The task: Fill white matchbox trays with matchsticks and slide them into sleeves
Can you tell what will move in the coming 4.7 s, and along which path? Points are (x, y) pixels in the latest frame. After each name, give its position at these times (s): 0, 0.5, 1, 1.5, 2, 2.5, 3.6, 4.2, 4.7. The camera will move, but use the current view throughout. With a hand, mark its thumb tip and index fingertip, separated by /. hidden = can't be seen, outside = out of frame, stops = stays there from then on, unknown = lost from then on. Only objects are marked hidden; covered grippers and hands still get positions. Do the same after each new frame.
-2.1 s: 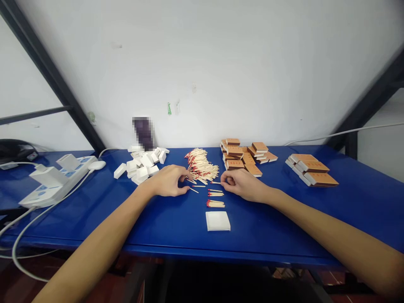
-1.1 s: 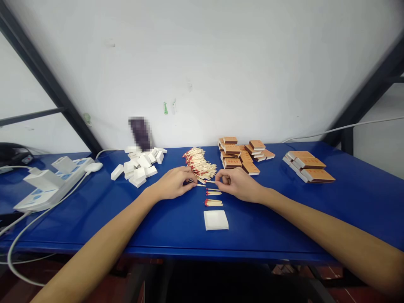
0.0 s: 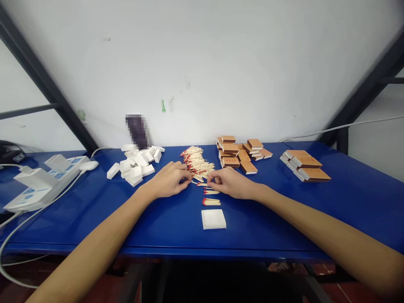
left hand: (189, 181)/(188, 183) (190, 184)/(192, 187) (196, 187)/(203, 189) (200, 189)/(208, 191) (186, 175)/(194, 174) (186, 178)/(189, 178) (189, 184)/(191, 187) (189, 181)/(192, 182) (195, 179)/(196, 180)
right hand: (209, 184)/(210, 188) (215, 185)/(216, 189) (214, 193)/(216, 196) (214, 189)/(213, 190) (214, 191)/(213, 195) (213, 189)/(210, 194) (212, 184)/(214, 187) stops

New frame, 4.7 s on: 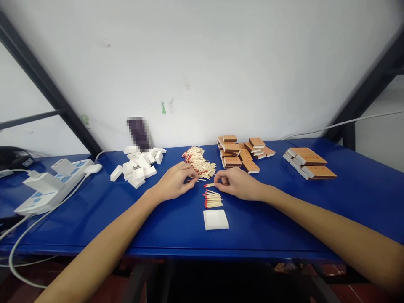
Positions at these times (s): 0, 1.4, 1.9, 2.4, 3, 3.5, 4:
left hand: (196, 179)/(198, 181) (194, 185)/(198, 184) (198, 187)/(206, 187) (193, 181)/(198, 181) (182, 177)/(185, 176) (183, 176)/(183, 173) (183, 178)/(183, 177)
right hand: (216, 185)/(217, 188) (214, 185)/(213, 187) (215, 186)/(216, 188) (219, 192)/(219, 196) (216, 181)/(208, 181) (215, 181)/(199, 181) (218, 182)/(206, 185)

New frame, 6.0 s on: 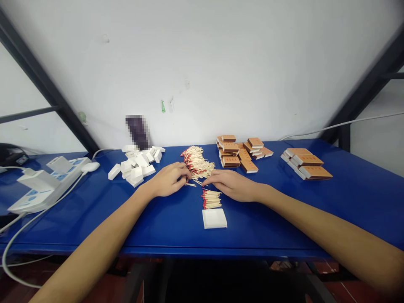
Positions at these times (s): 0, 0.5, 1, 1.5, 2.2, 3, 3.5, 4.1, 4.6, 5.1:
red-tipped matchstick: hidden hidden hidden hidden hidden (178, 179) (183, 187) (199, 189) (191, 187) (205, 184)
left hand: (184, 178)/(190, 181) (182, 176)/(190, 179) (185, 185)/(187, 185) (189, 181)/(188, 184) (194, 175)/(193, 181) (174, 174)/(179, 175) (183, 186)/(183, 188) (195, 186)/(196, 185) (186, 186)/(186, 189) (198, 183)/(199, 185)
right hand: (214, 183)/(203, 187) (209, 181)/(200, 182) (199, 181)/(197, 185) (200, 174)/(203, 177) (212, 181)/(208, 184) (209, 180)/(203, 184) (205, 184)/(204, 185) (213, 183)/(211, 186) stops

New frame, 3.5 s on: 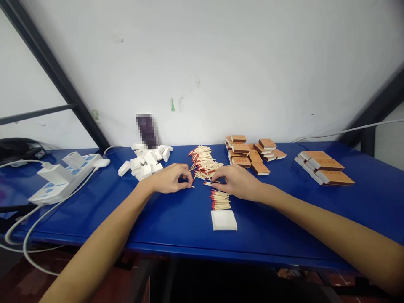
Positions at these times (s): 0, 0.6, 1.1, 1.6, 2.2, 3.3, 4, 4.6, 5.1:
white matchbox tray: (223, 221) (223, 221) (223, 221) (223, 221) (223, 221) (194, 188) (216, 212) stops
bunch of red-tipped matchsticks: (220, 200) (220, 200) (220, 200) (220, 200) (220, 200) (221, 202) (225, 189) stops
red-tipped matchstick: (191, 186) (207, 189) (200, 187) (214, 184) (218, 186) hidden hidden hidden hidden
left hand: (192, 186)/(191, 187) (203, 186)/(204, 185) (194, 185)/(194, 188) (207, 183)/(207, 185) (217, 191)/(212, 193) (200, 193)/(190, 185) (226, 228)/(210, 205) (216, 220)/(205, 199) (211, 222)/(205, 204)
right hand: (214, 184)/(212, 185) (222, 184)/(219, 186) (221, 185)/(219, 187) (223, 184)/(218, 186) (230, 185)/(217, 189) (220, 217)/(212, 194) (220, 195)/(217, 192) (218, 193)/(215, 191) (219, 191)/(215, 189)

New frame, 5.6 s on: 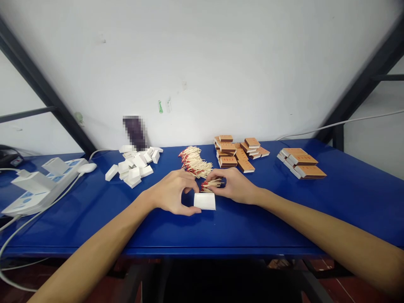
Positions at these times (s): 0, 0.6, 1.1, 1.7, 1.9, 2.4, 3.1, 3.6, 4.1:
bunch of red-tipped matchsticks: (211, 184) (213, 191) (211, 202) (211, 203) (210, 204) (210, 203) (209, 202) stops
left hand: (201, 212)/(198, 198) (204, 218)/(196, 202) (208, 221)/(194, 203) (208, 221)/(198, 204) (207, 221)/(198, 203) (207, 208)/(197, 201) (204, 206)/(199, 201) (203, 204)/(202, 206) (203, 203)/(206, 203)
right hand: (209, 187)/(206, 185) (212, 196)/(206, 194) (209, 210)/(204, 208) (208, 211)/(204, 210) (212, 205)/(206, 204) (221, 206)/(221, 203) (223, 203)/(218, 203) (222, 200)/(216, 202) (215, 197)/(214, 200)

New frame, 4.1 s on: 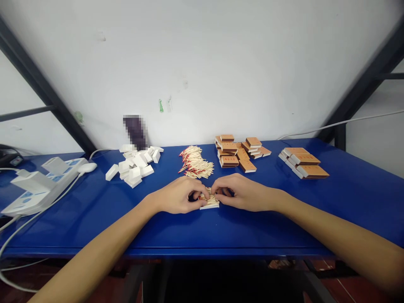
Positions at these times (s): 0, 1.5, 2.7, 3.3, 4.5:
white matchbox tray: (210, 202) (208, 201) (212, 211) (209, 205) (210, 204)
bunch of red-tipped matchsticks: (211, 199) (208, 200) (211, 209) (209, 204) (209, 205)
few red-tipped matchsticks: hidden hidden (214, 189) (213, 188) (209, 202)
left hand: (205, 203)/(208, 203) (209, 207)/(210, 200) (208, 223)/(201, 205) (206, 218)/(200, 201) (209, 216)/(201, 201)
right hand: (217, 197)/(216, 200) (220, 203)/(219, 206) (212, 192)/(209, 189) (216, 189)/(211, 190) (211, 204)/(206, 207)

